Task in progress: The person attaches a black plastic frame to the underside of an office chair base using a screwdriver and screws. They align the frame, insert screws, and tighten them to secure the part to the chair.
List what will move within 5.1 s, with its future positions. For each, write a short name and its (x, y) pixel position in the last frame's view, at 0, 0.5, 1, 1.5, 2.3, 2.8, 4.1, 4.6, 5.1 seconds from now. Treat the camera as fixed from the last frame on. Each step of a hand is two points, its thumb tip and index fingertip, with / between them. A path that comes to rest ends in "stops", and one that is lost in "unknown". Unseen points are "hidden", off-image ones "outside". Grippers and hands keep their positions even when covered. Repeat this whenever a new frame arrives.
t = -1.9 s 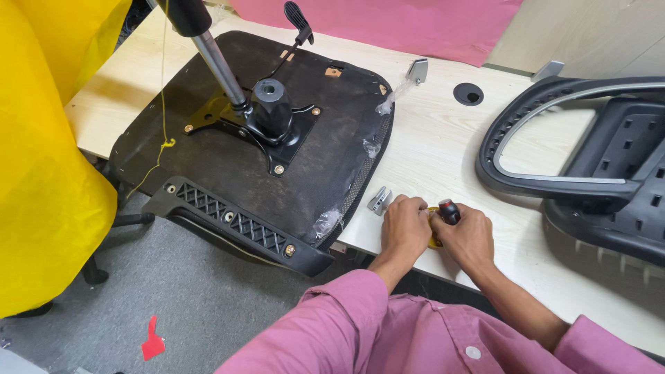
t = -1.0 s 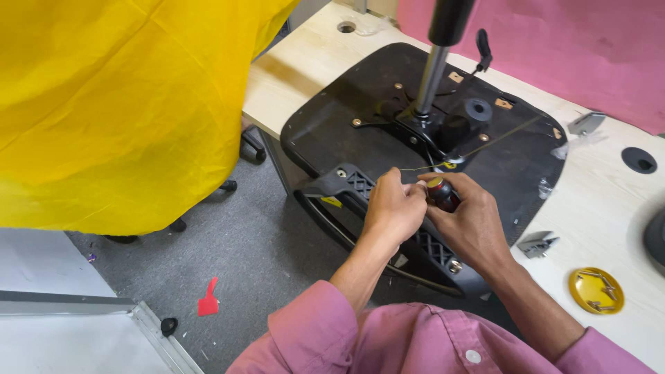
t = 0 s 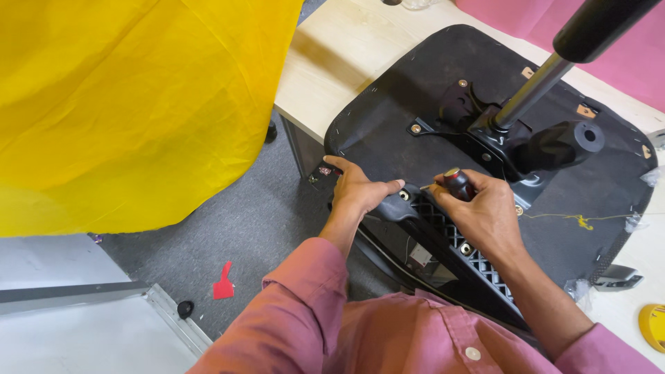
black and red screwdriver: (458, 186) (419, 193) (424, 191) (421, 192) (442, 174) (446, 149) (433, 161) (452, 162) (441, 151)
brass screw: (424, 188) (401, 187) hidden hidden (405, 198) stops
black plastic armrest frame: (453, 252) (440, 257) (435, 254) (434, 252) (457, 254) stops
left hand: (401, 186)/(323, 159) (404, 187)/(322, 155) (405, 187)/(322, 153) (406, 187)/(322, 154) (407, 185)/(322, 154) (404, 185)/(318, 147) (401, 182)/(315, 147) (402, 182)/(317, 149) (374, 188)/(321, 201)
right hand: (435, 190)/(438, 182) (405, 195)/(412, 190) (406, 193)/(415, 189) (405, 201)/(417, 196) (422, 184)/(433, 146) (445, 150)/(457, 96) (417, 175)/(419, 114) (431, 167)/(454, 113) (434, 163)/(451, 98)

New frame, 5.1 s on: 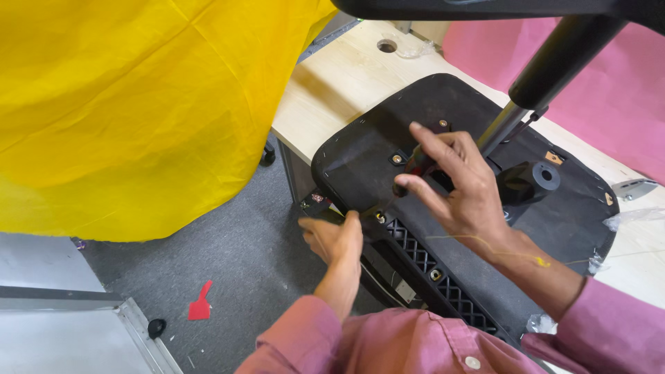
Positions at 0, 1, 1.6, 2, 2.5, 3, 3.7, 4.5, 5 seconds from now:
black and red screwdriver: (409, 175) (408, 188) (403, 187) (406, 185) (396, 186) (394, 178) (402, 179) (394, 180) (399, 190)
left hand: (356, 209)/(305, 219) (407, 224)/(390, 222) (407, 225)/(387, 220) (408, 226)/(390, 221) (402, 214)/(343, 174) (425, 191)/(416, 186) (447, 189)/(436, 173) (436, 181)/(430, 178) (417, 201)/(420, 190)
right hand: (404, 185)/(417, 129) (401, 205)/(408, 150) (388, 198)/(391, 146) (393, 200)/(392, 154) (396, 183)/(382, 136) (393, 189)/(382, 166) (401, 197)/(381, 167) (403, 191)/(386, 167) (399, 197)/(391, 167)

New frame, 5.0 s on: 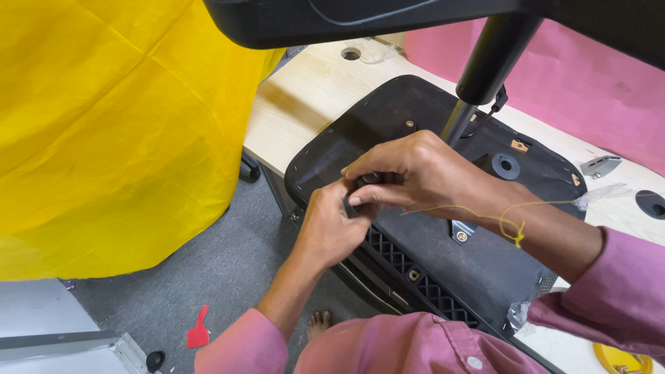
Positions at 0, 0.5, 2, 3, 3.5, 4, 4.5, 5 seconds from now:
black and red screwdriver: (359, 194) (365, 177) (368, 186) (368, 185) (373, 179) (376, 186) (368, 172) (366, 175)
left hand: (380, 203)/(382, 192) (402, 199)/(379, 185) (401, 192)/(357, 162) (396, 193)/(387, 173) (404, 187)/(372, 165) (412, 188)/(401, 168) (402, 189)/(380, 159) (409, 180)/(398, 170)
right hand: (355, 202)/(346, 173) (347, 198)/(363, 166) (357, 210)/(363, 174) (348, 202)/(351, 175) (358, 205)/(406, 185) (366, 208)/(374, 185) (359, 195)/(400, 177) (347, 194)/(393, 169)

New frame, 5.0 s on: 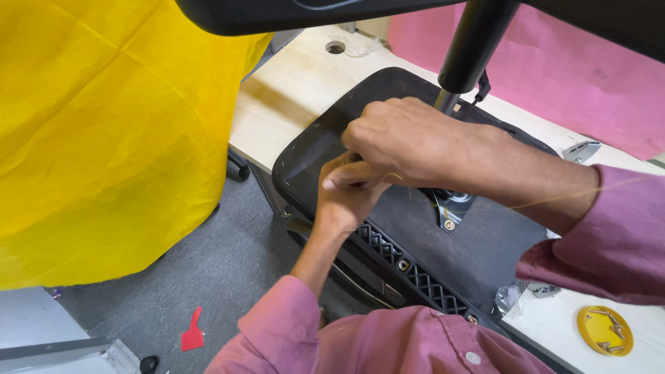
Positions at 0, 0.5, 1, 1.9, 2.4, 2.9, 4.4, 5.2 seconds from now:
black and red screwdriver: (355, 165) (348, 168) (349, 170) (352, 171) (353, 174) (349, 183) (341, 179) (335, 160)
left hand: (398, 169)/(387, 160) (393, 183)/(379, 164) (389, 187)/(376, 184) (397, 194)/(380, 182) (392, 181)/(373, 161) (383, 184)/(374, 189) (379, 174)/(356, 175) (363, 173)/(361, 169)
right hand: (336, 184)/(382, 158) (333, 188)/(357, 161) (339, 197)/(387, 178) (339, 195)/(369, 166) (345, 201)/(359, 173) (339, 214)/(374, 184) (337, 204)/(357, 179) (298, 127)/(331, 176)

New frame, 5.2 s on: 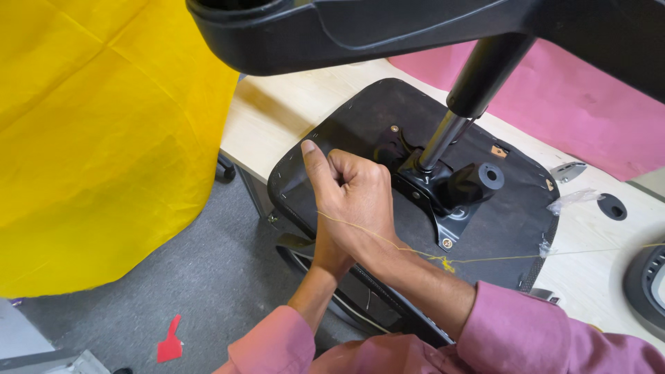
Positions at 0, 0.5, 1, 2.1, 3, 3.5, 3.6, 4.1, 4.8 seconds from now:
black and red screwdriver: (340, 179) (329, 197) (340, 192) hidden (351, 219) (366, 218) (370, 218) (387, 218) (362, 210)
left hand: (365, 190)/(362, 186) (364, 203)/(359, 203) (371, 197)/(360, 196) (379, 232)/(370, 233) (375, 209)/(357, 212) (389, 224)/(374, 223) (385, 225)/(373, 225) (346, 251)/(325, 209) (343, 238)/(338, 228)
right hand: (307, 147)/(339, 197) (271, 200)/(330, 215) (294, 177)/(346, 209) (345, 158)/(338, 205) (307, 236)/(355, 240) (344, 162)/(351, 214) (346, 168)/(350, 218) (444, 137)/(440, 200) (377, 126)/(395, 181)

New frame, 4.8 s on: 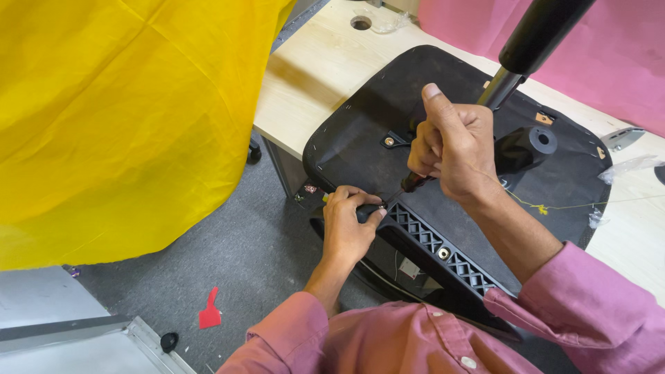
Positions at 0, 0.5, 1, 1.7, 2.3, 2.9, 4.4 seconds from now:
black and red screwdriver: (416, 179) (415, 177) (409, 180) (411, 177) (413, 180) (400, 189) (569, 254)
left hand: (383, 212)/(379, 201) (383, 211)/(378, 200) (396, 198)/(395, 176) (378, 195)/(389, 183) (380, 199)/(391, 183) (413, 192)/(401, 200) (591, 268)/(566, 261)
right hand: (436, 88)/(453, 148) (433, 83)/(450, 141) (413, 83)/(437, 140) (425, 75)/(439, 138) (425, 75)/(435, 146) (375, 129)/(401, 168) (598, 180)/(597, 239)

